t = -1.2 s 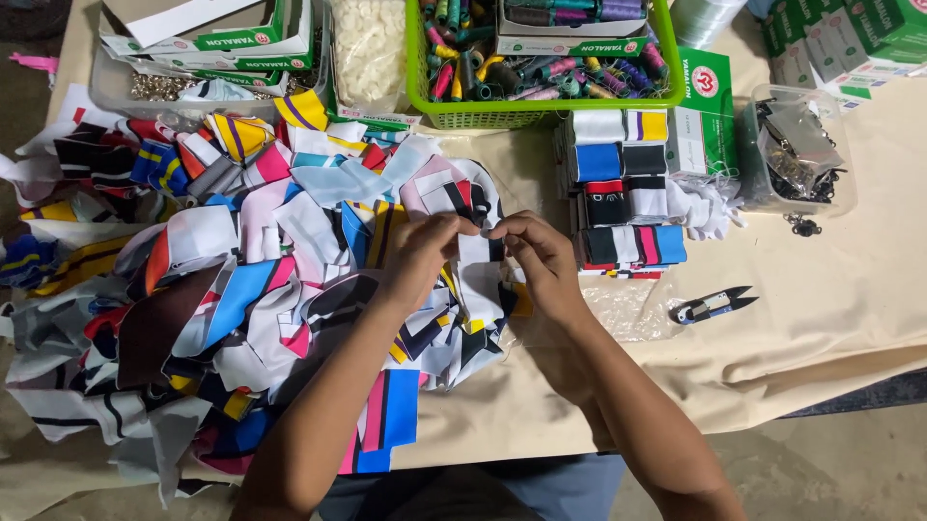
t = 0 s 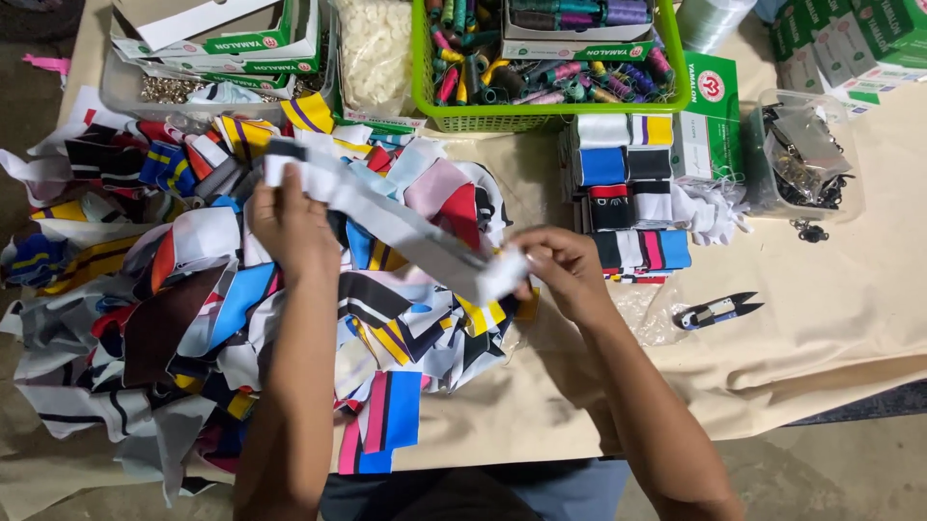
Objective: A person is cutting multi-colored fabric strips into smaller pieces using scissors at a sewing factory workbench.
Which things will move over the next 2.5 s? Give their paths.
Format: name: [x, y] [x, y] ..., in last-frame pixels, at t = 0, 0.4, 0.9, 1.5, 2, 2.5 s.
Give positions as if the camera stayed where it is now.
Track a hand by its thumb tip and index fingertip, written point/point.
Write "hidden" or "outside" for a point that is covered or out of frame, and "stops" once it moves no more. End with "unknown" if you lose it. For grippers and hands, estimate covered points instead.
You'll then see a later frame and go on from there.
white fabric strip with black edge: [394, 223] [477, 245] [487, 245] [489, 242] [492, 253] [486, 251]
left hand: [291, 165]/[284, 162] [484, 244]/[480, 235] [480, 238]/[478, 235] [481, 243]/[480, 239] [486, 250]/[489, 243] [488, 254]/[488, 239]
right hand: [527, 255]/[508, 244] [497, 254]/[485, 242] [503, 242]/[493, 230] [505, 244]/[495, 238] [517, 247]/[502, 232] [501, 247]/[497, 237]

